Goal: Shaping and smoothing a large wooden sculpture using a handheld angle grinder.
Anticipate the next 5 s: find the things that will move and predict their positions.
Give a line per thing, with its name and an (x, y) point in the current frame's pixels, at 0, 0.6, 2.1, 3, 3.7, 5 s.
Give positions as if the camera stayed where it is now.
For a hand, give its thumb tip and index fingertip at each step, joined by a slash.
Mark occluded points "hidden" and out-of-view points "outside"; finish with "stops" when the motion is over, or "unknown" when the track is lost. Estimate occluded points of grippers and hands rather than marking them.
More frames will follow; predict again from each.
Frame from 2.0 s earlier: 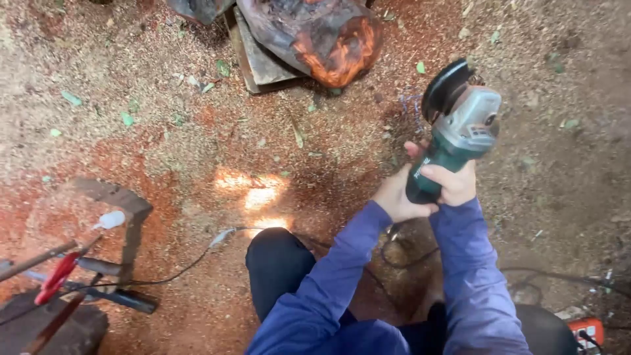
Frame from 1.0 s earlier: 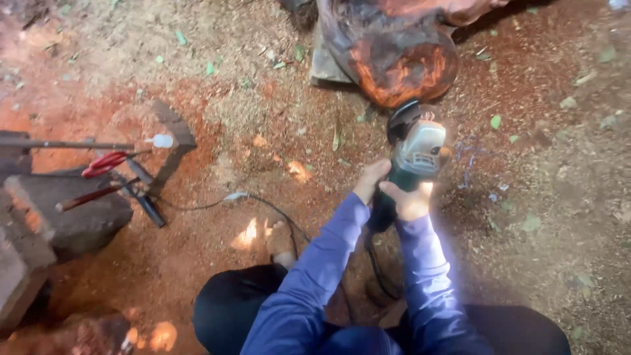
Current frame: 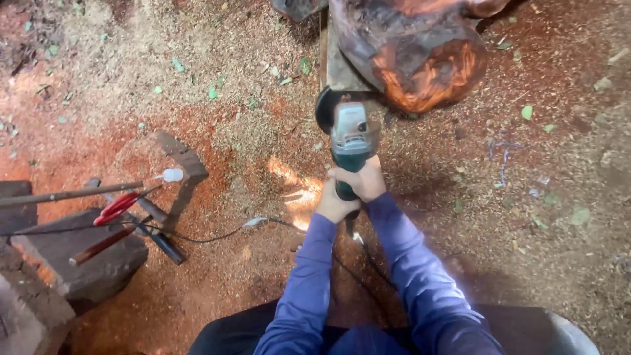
green and silver angle grinder: (350, 153) (352, 134) (353, 144) (363, 138) (341, 129) (350, 127)
left hand: (366, 205)/(357, 184) (372, 187)/(363, 169) (373, 195)/(364, 178) (382, 189)/(371, 172) (373, 186)/(361, 169) (375, 187)/(367, 169)
right hand: (324, 171)/(340, 152) (330, 157)/(344, 138) (333, 167)/(346, 148) (343, 163)/(360, 139) (324, 155)/(336, 139) (332, 152)/(344, 138)

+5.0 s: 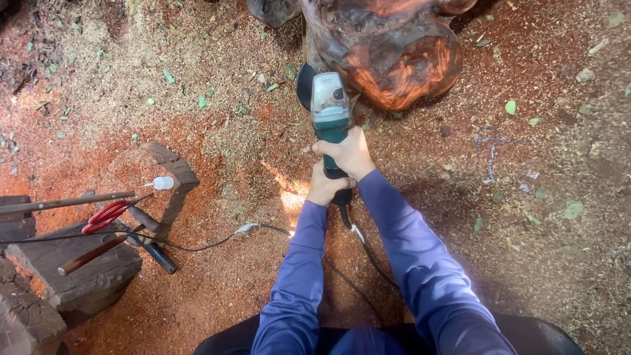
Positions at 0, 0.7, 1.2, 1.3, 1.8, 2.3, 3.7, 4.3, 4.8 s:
green and silver angle grinder: (330, 124) (333, 124) (334, 124) (333, 123) (336, 124) (338, 124) (343, 123) (348, 123) (351, 123)
right hand: (313, 148)/(325, 135) (314, 148)/(325, 136) (315, 148)/(326, 137) (315, 149)/(326, 136) (315, 147)/(326, 133) (313, 146)/(328, 131) (316, 145)/(335, 132) stops

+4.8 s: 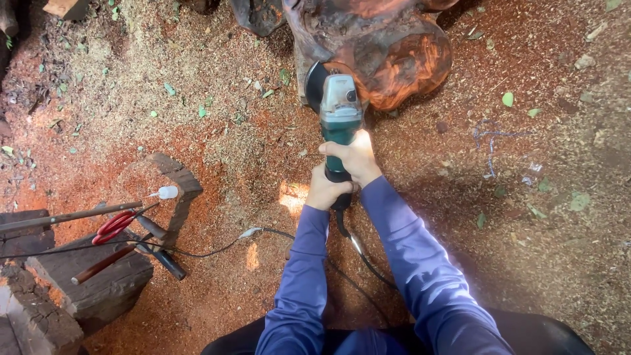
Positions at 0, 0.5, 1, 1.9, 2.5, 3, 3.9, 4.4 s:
green and silver angle grinder: (339, 126) (343, 125) (346, 125) (396, 112) (290, 125) (285, 102) (288, 105) (304, 114)
left hand: (358, 187)/(350, 172) (363, 188)/(353, 172) (365, 188)/(355, 172) (392, 187)/(381, 161) (315, 184)/(309, 164) (311, 160)/(303, 143) (308, 165)/(302, 146) (317, 177)/(312, 155)
right hand: (314, 149)/(326, 136) (316, 148)/(328, 134) (319, 148)/(331, 137) (358, 132)/(366, 126) (260, 145)/(278, 132) (265, 123)/(275, 112) (266, 126)/(280, 115) (277, 130)/(293, 119)

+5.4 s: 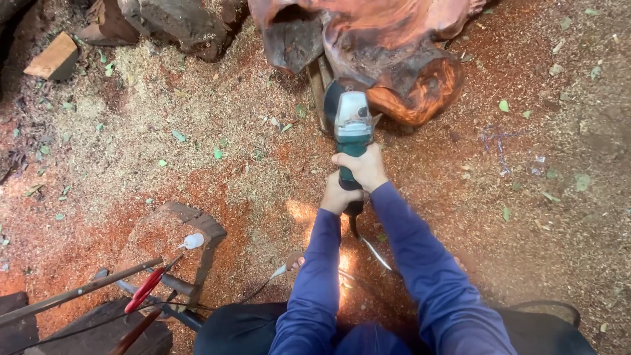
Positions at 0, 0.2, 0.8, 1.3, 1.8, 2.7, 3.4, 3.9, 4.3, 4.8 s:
green and silver angle grinder: (352, 140) (335, 140) (348, 136) (353, 138) (357, 137) (310, 134) (326, 127) stops
left hand: (370, 197)/(362, 180) (363, 190)/(353, 176) (373, 191)/(364, 175) (376, 193)/(368, 177) (379, 193)/(370, 177) (356, 177)/(348, 161) (358, 178)/(349, 166) stops
right hand: (331, 159)/(344, 148) (320, 162)/(328, 150) (330, 160)/(341, 147) (335, 160)/(346, 148) (336, 158)/(347, 147) (291, 156)/(306, 137) (305, 142)/(317, 138) (315, 143)/(324, 138) (314, 144)/(325, 138) (311, 148)/(322, 139)

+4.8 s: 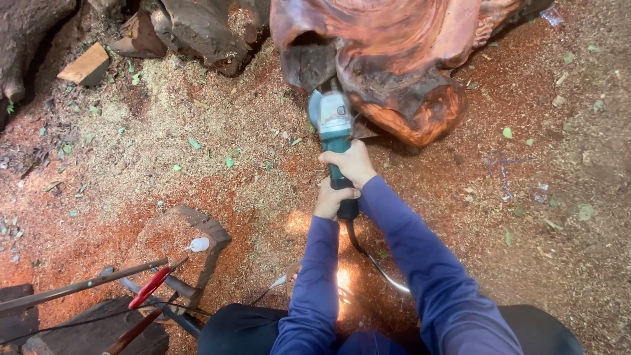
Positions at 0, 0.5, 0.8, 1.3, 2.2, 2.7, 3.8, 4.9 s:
green and silver angle grinder: (335, 142) (343, 142) (345, 143) (346, 143) (348, 145) (360, 145) (355, 142) (347, 139)
left hand: (363, 196)/(356, 183) (368, 196)/(360, 183) (370, 197)/(363, 183) (373, 197)/(365, 184) (376, 198)/(368, 185) (385, 201)/(377, 190) (382, 199)/(374, 187) (377, 193)/(370, 183)
right hand: (317, 161)/(328, 154) (322, 160)/(334, 153) (325, 159)/(336, 153) (330, 161)/(340, 154) (332, 165)/(343, 157) (339, 162)/(348, 156) (339, 159)/(347, 153) (329, 158)/(338, 150)

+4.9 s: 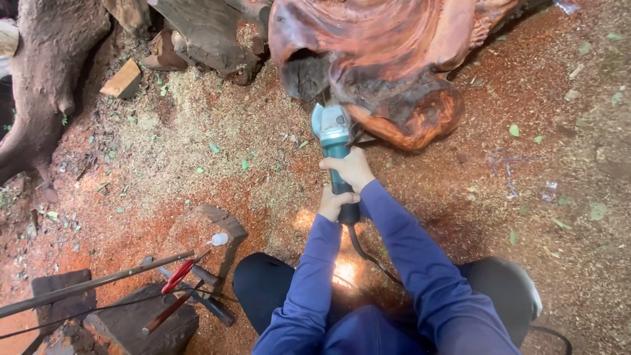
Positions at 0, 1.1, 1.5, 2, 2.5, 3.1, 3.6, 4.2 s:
green and silver angle grinder: (336, 150) (340, 150) (346, 150) (361, 148) (339, 169) (348, 168) stops
left hand: (365, 199)/(359, 189) (367, 201)/(361, 189) (372, 203)/(366, 191) (381, 203)/(375, 190) (366, 212)/(356, 201) (375, 214)/(365, 201) stops
right hand: (319, 168)/(329, 160) (322, 165)/(331, 161) (328, 166)/(338, 160) (341, 161)/(349, 156) (324, 187)/(333, 178) (332, 186)/(342, 178) stops

